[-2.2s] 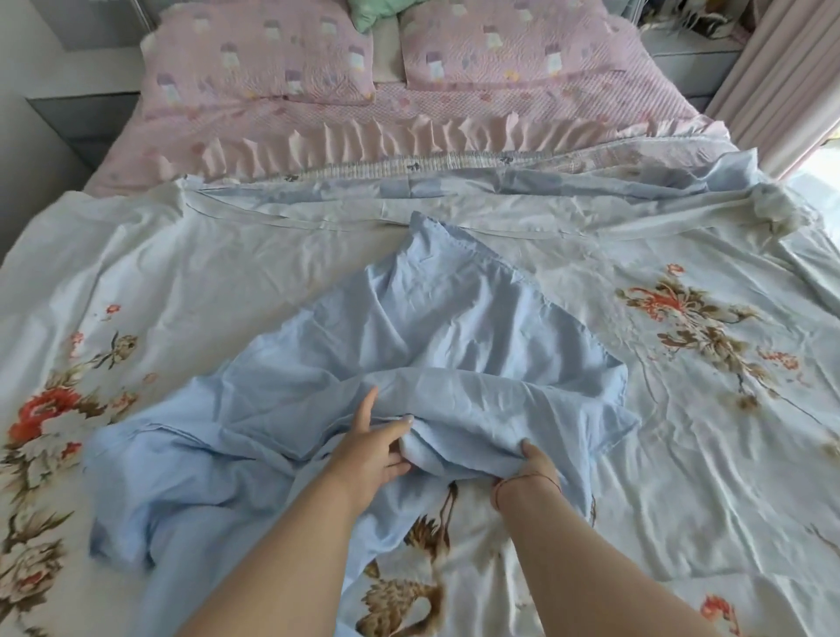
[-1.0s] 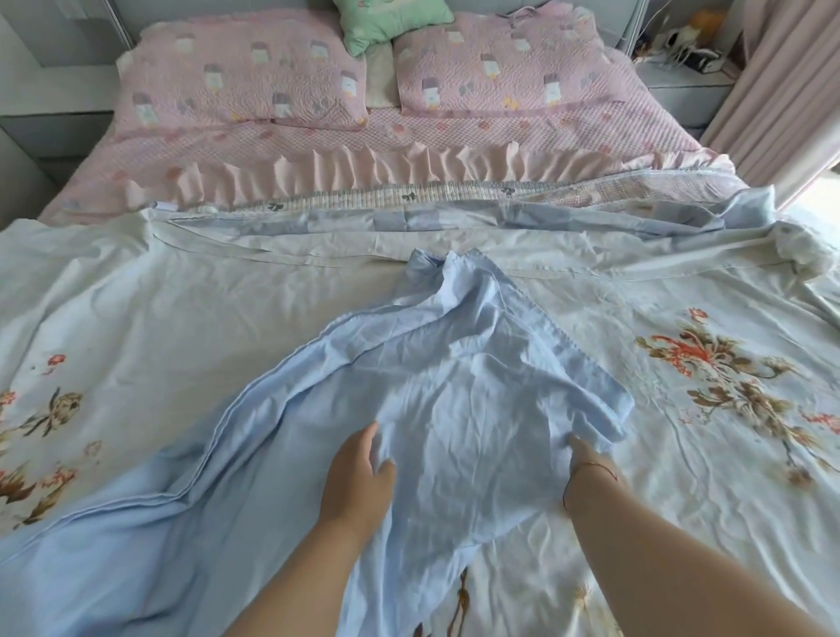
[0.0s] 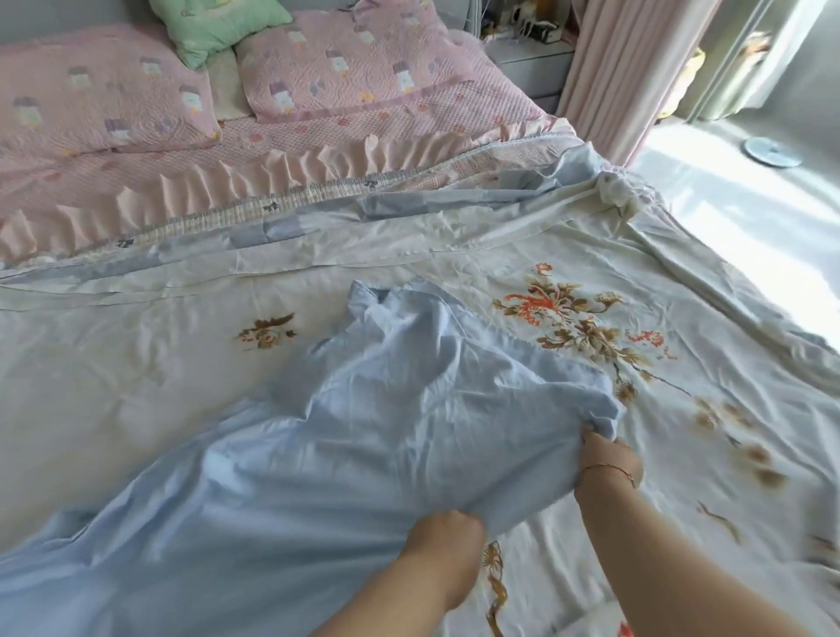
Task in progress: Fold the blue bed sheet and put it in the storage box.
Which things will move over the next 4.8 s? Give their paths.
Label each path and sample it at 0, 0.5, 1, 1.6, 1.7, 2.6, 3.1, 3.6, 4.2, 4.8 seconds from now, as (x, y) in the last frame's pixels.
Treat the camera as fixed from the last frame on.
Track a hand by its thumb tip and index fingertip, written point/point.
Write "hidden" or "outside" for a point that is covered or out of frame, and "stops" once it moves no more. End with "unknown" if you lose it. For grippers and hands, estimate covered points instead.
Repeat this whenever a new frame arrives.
light blue bed sheet: (348, 466) (476, 477) (499, 450) (468, 460) (455, 464) (370, 502) (327, 538) (315, 596) outside outside
left hand: (452, 542)/(461, 526) (488, 379)/(470, 358) (414, 302)/(403, 308) (451, 439)/(448, 405) (409, 419)/(395, 396) (231, 482)/(211, 455) (187, 565)/(186, 518) (193, 568)/(198, 523) (94, 561)/(104, 522) unknown
right hand: (590, 425)/(590, 442) (644, 418)/(649, 408) (625, 408)/(641, 423) (526, 431)/(518, 397) (528, 416)/(536, 385) (448, 475)/(479, 444) (359, 633)/(377, 601) outside outside (453, 237)/(446, 197)

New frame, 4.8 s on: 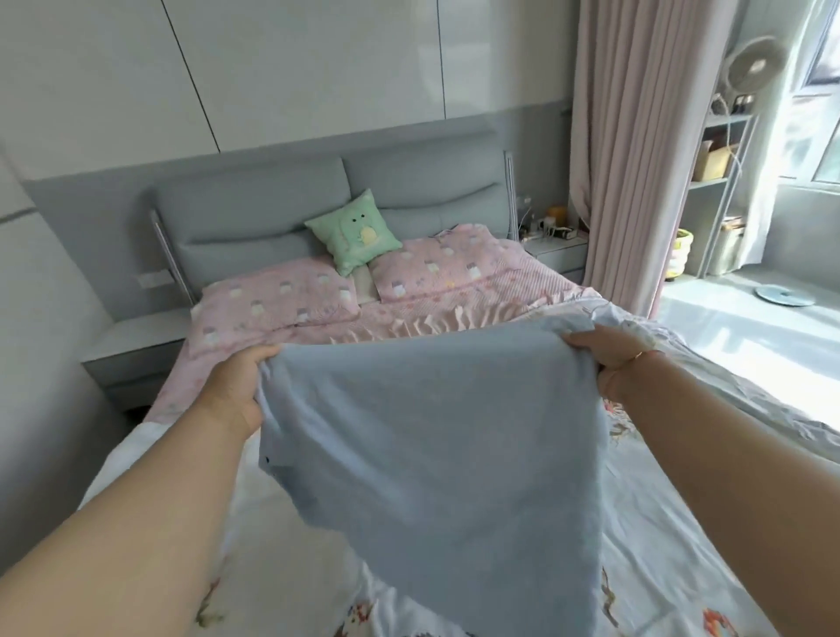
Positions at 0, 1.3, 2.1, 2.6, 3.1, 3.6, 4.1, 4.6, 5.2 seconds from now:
light blue bed sheet: (446, 453) (421, 386) (421, 454) (429, 434) (429, 429) (434, 320) (470, 501) (468, 520) (456, 508)
left hand: (284, 346)/(295, 347) (229, 306)/(232, 268) (247, 314)/(249, 289) (241, 347)/(252, 310) (269, 331)/(255, 338) (279, 243)/(277, 242) (317, 519)/(312, 505) (351, 482)/(339, 489) (381, 479)/(369, 457)
right hand: (556, 335)/(550, 329) (560, 209)/(549, 191) (548, 324)/(542, 329) (574, 259)/(559, 226) (556, 288)/(546, 275) (587, 202)/(583, 191) (631, 435)/(622, 423) (563, 434)/(562, 436) (506, 447)/(503, 426)

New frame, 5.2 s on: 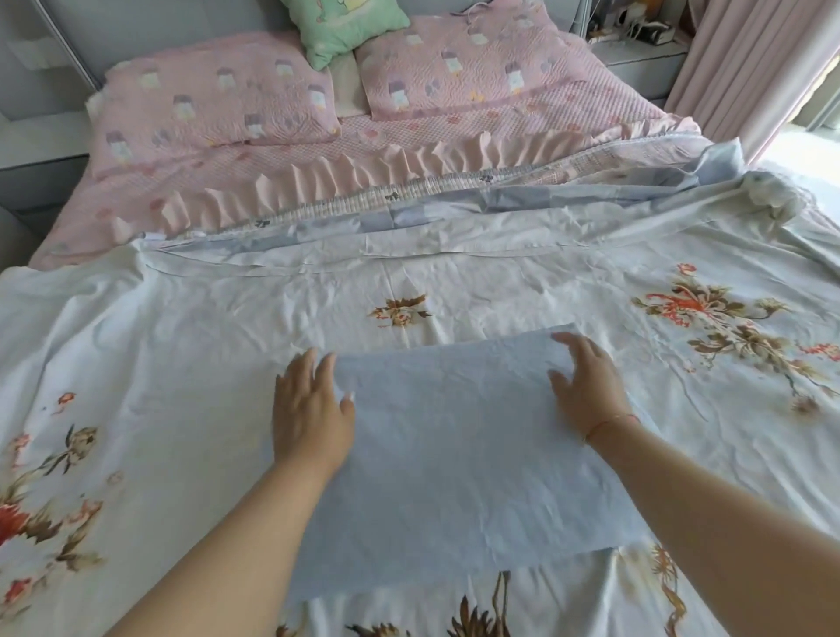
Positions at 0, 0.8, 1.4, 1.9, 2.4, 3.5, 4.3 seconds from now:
left hand: (342, 402)/(327, 365) (321, 440)/(288, 432) (296, 429)/(276, 456) (276, 427)/(276, 438) (297, 374)/(316, 392) (368, 405)/(355, 374) (451, 384)/(417, 361)
right hand: (555, 374)/(554, 338) (576, 393)/(607, 394) (623, 379)/(624, 412) (603, 398)/(604, 412) (561, 329)/(547, 346) (500, 379)/(502, 354) (542, 497)/(561, 505)

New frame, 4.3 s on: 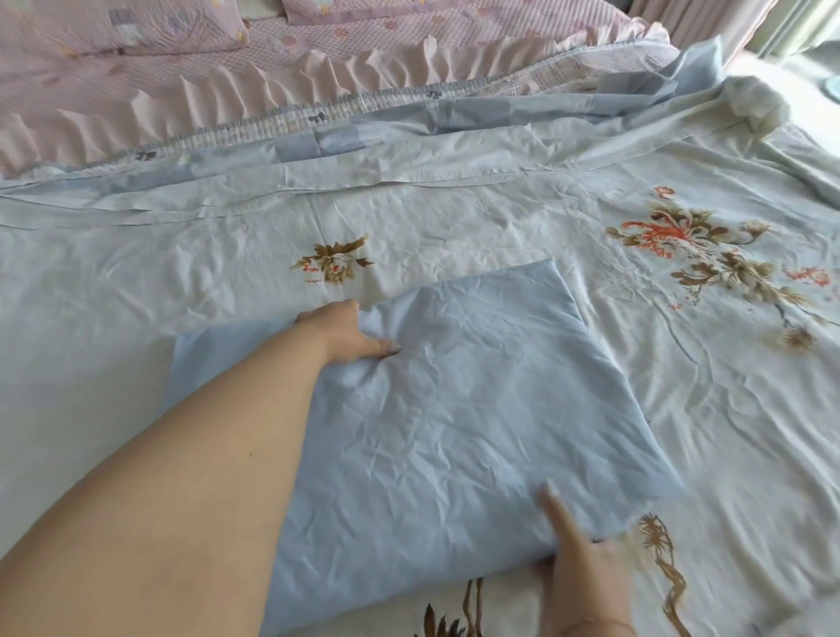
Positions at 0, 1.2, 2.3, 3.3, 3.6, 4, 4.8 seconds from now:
light blue bed sheet: (420, 440) (391, 259) (384, 530) (373, 490) (386, 476) (392, 471) (386, 466)
left hand: (401, 344)/(358, 319) (153, 204)/(202, 120) (270, 614)/(287, 530) (270, 445)/(244, 398) (335, 423)/(308, 387) (251, 376)/(264, 387) (198, 335)/(212, 388)
right hand: (520, 478)/(542, 481) (668, 46)/(622, 32) (482, 437)/(500, 393) (442, 417)/(442, 365) (415, 408)/(403, 361) (478, 317)/(458, 316) (429, 275)/(460, 315)

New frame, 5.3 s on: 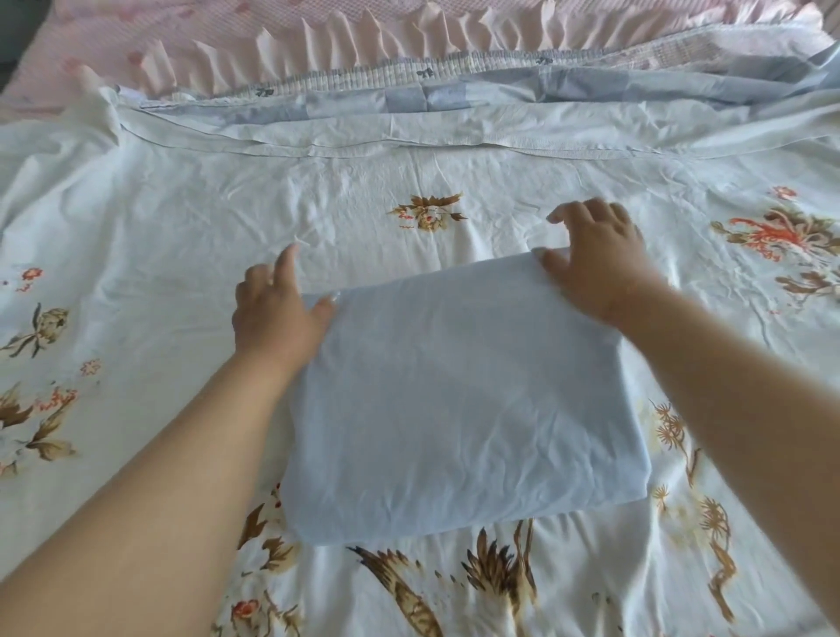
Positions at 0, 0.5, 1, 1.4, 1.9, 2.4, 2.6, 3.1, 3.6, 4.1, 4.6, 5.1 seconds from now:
light blue bed sheet: (462, 401) (471, 387) (455, 392) (459, 396) (455, 406) (425, 473) (319, 540) outside hidden hidden hidden hidden
left hand: (334, 295)/(294, 254) (330, 318)/(288, 321) (324, 309)/(333, 314) (468, 346)/(438, 302) (355, 365)/(299, 367) (267, 413)/(289, 447) (99, 489)/(143, 521) unknown
right hand: (535, 251)/(548, 224) (556, 274)/(559, 270) (550, 279)/(539, 285) (494, 311)/(492, 283) (540, 333)/(590, 328) (534, 366)/(537, 399) (447, 394)/(460, 431) outside unknown

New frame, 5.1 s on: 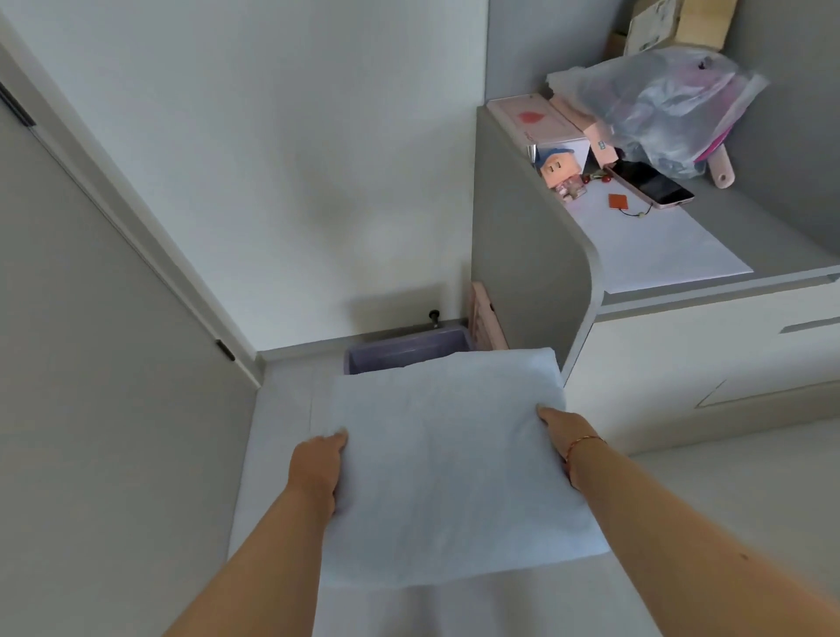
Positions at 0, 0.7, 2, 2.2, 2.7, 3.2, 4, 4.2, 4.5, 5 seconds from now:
light blue bed sheet: (449, 468) (436, 462) (440, 502) (444, 507) (443, 509) (443, 511) (446, 504) stops
left hand: (346, 432)/(350, 444) (377, 444)/(380, 448) (415, 460)/(411, 455) (416, 463)/(411, 459) (412, 464)/(406, 448) (414, 463)/(407, 449) (424, 478)/(414, 463) (427, 463)/(415, 446) (442, 430)/(429, 411) (539, 445)/(512, 406)
right hand: (535, 406)/(537, 427) (481, 426)/(488, 431) (443, 463)/(453, 445) (445, 465)/(455, 448) (445, 466)/(454, 446) (444, 466)/(454, 445) (437, 454)/(453, 450) (441, 430)/(456, 430) (456, 393)/(472, 415) (562, 378)/(568, 414)

